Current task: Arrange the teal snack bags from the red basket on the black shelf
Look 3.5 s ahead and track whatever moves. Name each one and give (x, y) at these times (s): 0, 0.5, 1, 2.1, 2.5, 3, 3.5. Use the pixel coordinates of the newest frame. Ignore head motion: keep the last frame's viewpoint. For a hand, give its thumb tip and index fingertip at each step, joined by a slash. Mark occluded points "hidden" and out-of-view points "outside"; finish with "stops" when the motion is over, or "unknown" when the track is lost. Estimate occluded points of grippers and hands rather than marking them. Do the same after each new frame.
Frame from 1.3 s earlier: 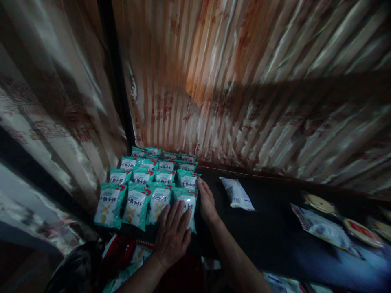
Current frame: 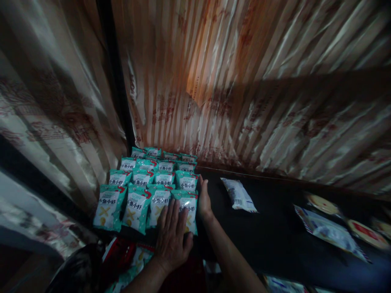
right hand: (207, 180)/(198, 174) (201, 171)/(191, 166) (200, 169)/(191, 168) (200, 193)/(194, 183) (201, 189)/(193, 181) (203, 189)/(194, 181) (211, 212)/(202, 200)

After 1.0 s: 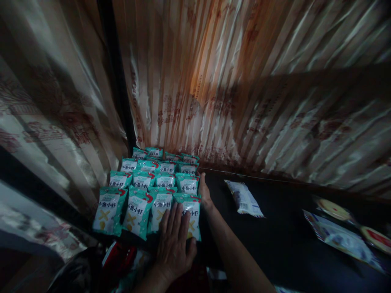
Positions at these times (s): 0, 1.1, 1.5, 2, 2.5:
right hand: (203, 171)/(194, 170) (204, 197)/(197, 186) (205, 192)/(196, 183) (207, 192)/(197, 183) (216, 218)/(206, 204)

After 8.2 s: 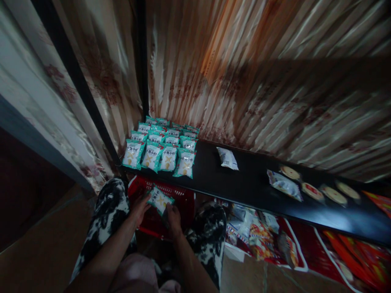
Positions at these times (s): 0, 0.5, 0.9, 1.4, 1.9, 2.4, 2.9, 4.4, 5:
teal snack bag: (160, 200) (155, 204) (158, 204) (158, 206) (156, 204) (156, 199) (153, 200) (151, 204) (160, 205)
left hand: (151, 195)/(150, 193) (149, 194)/(146, 193) (150, 192)/(150, 192) (152, 195)/(152, 194) (149, 194)/(150, 196) (151, 199)/(150, 199) (148, 192)/(152, 193) (146, 195)/(147, 194) (162, 198)/(159, 191)

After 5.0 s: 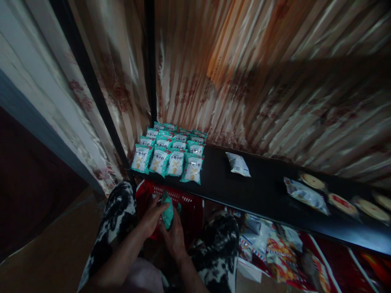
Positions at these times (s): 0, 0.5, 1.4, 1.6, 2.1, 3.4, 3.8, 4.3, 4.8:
teal snack bag: (167, 211) (176, 212) (211, 199) (216, 194) (223, 181) (222, 154) (220, 150) (218, 147) (218, 144)
left hand: (169, 204)/(166, 196) (170, 205)/(167, 197) (209, 197)/(202, 190) (213, 192)/(206, 187) (219, 193)/(213, 180) (222, 160)/(215, 158) (223, 154)/(221, 152) (223, 150)/(223, 149) (220, 147)/(221, 146)
right hand: (163, 221)/(170, 205) (171, 218)/(175, 207) (215, 206)/(210, 197) (220, 200)/(215, 195) (227, 187)/(223, 184) (224, 159)/(223, 158) (221, 156)/(223, 154) (219, 153)/(222, 150) (218, 151)/(224, 147)

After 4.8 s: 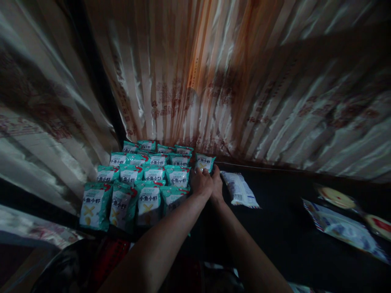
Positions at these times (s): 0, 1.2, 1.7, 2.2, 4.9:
right hand: (206, 172)/(214, 164) (201, 171)/(204, 163) (205, 175)/(210, 166) (209, 197)/(211, 184) (151, 277)/(154, 275)

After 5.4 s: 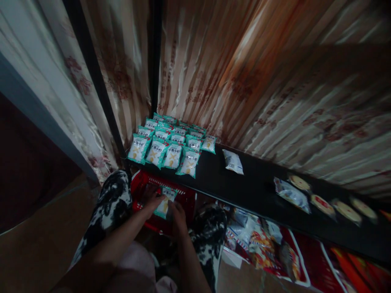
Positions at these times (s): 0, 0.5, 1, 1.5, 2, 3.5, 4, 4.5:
teal snack bag: (165, 202) (164, 204) (161, 203) (162, 202) (164, 202) (152, 201) (153, 201) (157, 201)
right hand: (170, 200)/(169, 201) (165, 212)/(170, 203) (164, 214)/(170, 203) (166, 211)/(169, 200) (166, 212)/(169, 200) (160, 222)/(151, 212) (161, 218)/(157, 209) (167, 215)/(165, 206)

